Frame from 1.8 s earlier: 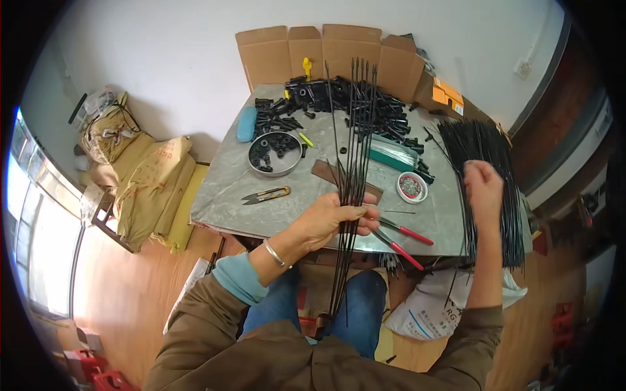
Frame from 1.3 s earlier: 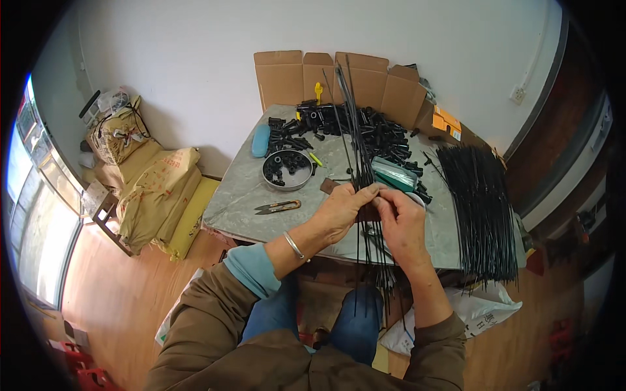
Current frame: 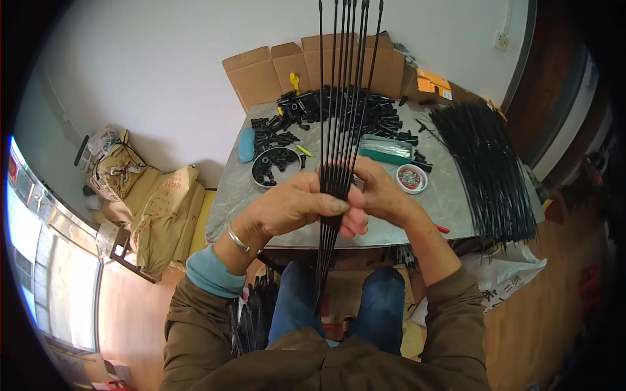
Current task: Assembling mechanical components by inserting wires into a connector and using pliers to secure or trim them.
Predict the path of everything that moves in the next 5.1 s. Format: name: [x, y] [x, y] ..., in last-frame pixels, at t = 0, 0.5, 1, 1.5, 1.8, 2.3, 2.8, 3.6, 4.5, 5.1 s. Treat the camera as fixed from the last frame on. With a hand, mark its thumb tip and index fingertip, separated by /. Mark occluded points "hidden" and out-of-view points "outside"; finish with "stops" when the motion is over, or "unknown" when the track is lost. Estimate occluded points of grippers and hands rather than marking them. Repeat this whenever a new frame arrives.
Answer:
bundle of black umbrella ribs: [335, 191] [294, 223] [341, 234] [346, 215] [343, 219] [337, 198] [338, 196] [338, 202] [343, 204] [344, 211]
left hand: [339, 202]/[358, 201] [293, 242]/[311, 243] [353, 250]/[363, 247] [354, 251]/[351, 197] [335, 254]/[338, 191] [352, 207]/[356, 195] [350, 199]/[359, 191] [350, 196]/[358, 190] [358, 197]/[366, 191] [361, 206]/[368, 189]
right hand: [343, 203]/[333, 168] [320, 184]/[315, 174] [354, 175]/[338, 161] [342, 212]/[334, 212] [336, 227]/[326, 227] [377, 169]/[374, 163] [393, 136]/[396, 135] [367, 188]/[368, 184] [373, 188]/[375, 183] [366, 196]/[373, 183]

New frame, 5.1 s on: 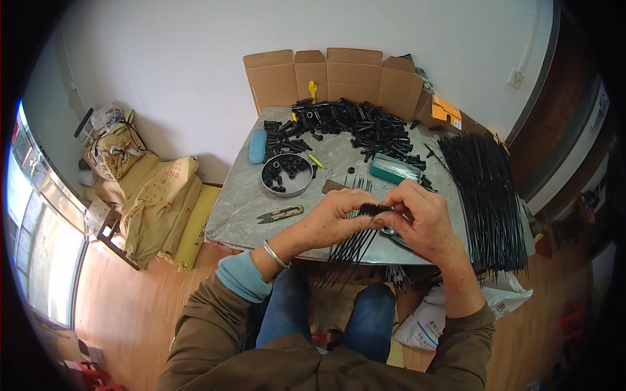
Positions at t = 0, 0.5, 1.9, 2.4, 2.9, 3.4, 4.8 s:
bundle of black umbrella ribs: [360, 227] [359, 226] [358, 223] [359, 226] [359, 228] [357, 230] [354, 240]
left hand: [376, 223]/[384, 208] [374, 228]/[383, 206] [371, 221]/[376, 208] [375, 225]/[382, 207] [373, 229]/[380, 207] [371, 230]/[374, 216] [361, 264]/[369, 228]
right hand: [384, 214]/[392, 203] [379, 216]/[390, 204] [384, 205]/[383, 196] [381, 206]/[387, 197] [375, 208]/[387, 198] [379, 206]/[388, 201] [351, 180]/[366, 180]

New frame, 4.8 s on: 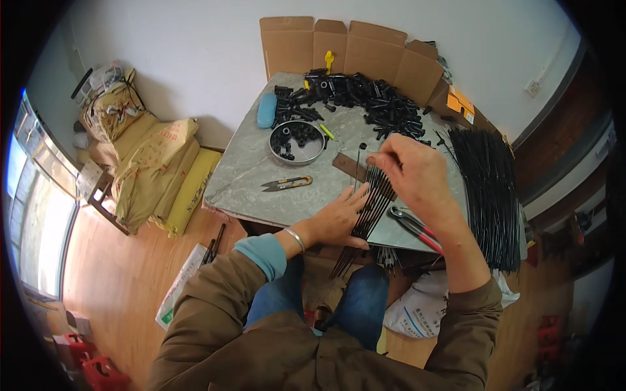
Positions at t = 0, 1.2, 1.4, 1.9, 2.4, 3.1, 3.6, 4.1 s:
bundle of black umbrella ribs: [366, 220] [360, 228] [358, 228] [352, 231] [348, 231] hidden hidden hidden
left hand: [366, 244]/[378, 208] [358, 261]/[369, 214] [356, 263]/[367, 218] [350, 267]/[365, 219] [348, 269]/[362, 221] unknown
right hand: [377, 157]/[392, 159] [412, 155]/[414, 154] [414, 154]/[416, 154] [400, 163]/[399, 161] [397, 188]/[394, 183] [395, 188]/[393, 184] stops

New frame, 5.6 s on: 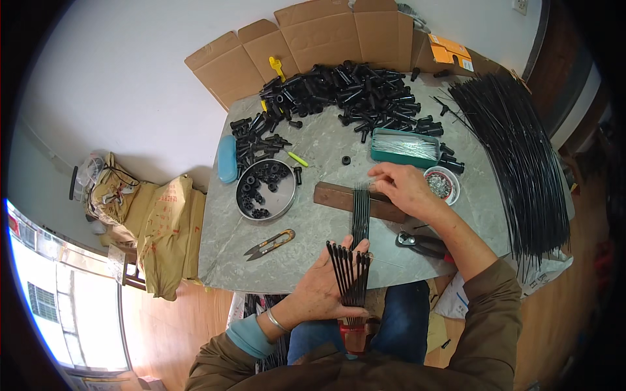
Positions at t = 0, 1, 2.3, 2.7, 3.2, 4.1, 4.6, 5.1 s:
bundle of black umbrella ribs: [354, 274] hidden [366, 279] [369, 277] [370, 276] [372, 278] [373, 271] [287, 296]
thin silver wire: [360, 253] hidden [391, 267] [393, 261] [402, 257] [408, 250] hidden hidden
thin silver wire: [360, 191] hidden [370, 199] [368, 198] [362, 198] [363, 198] hidden hidden
thin silver wire: hidden [400, 144] [378, 194] [376, 194] [371, 194] [377, 192] hidden hidden
right hand: [377, 185]/[378, 182] [410, 142]/[411, 139] [404, 195]/[400, 194] [402, 194]/[398, 193] [399, 193]/[395, 191] [401, 192]/[397, 183] [380, 242]/[365, 226] [342, 328]/[335, 326]

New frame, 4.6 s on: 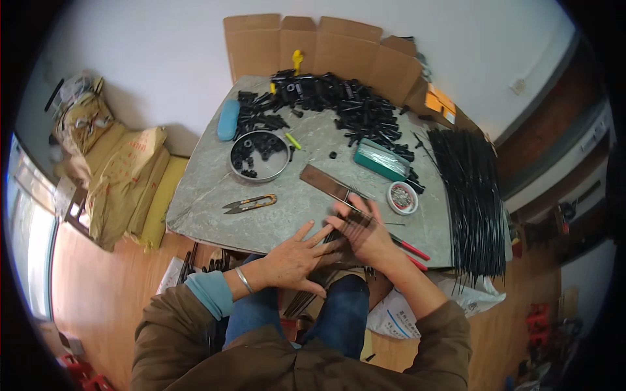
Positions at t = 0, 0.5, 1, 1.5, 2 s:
bundle of black umbrella ribs: [338, 249] [273, 243] [280, 330] [343, 273] [322, 307]
left hand: [323, 292]/[342, 250] [239, 226]/[234, 228] [311, 324]/[314, 324] [341, 296]/[346, 298] [339, 303]/[342, 307]
right hand: [347, 227]/[339, 210] [312, 287]/[304, 286] [310, 327]/[295, 315] [303, 315]/[297, 309] [300, 351]/[297, 345]

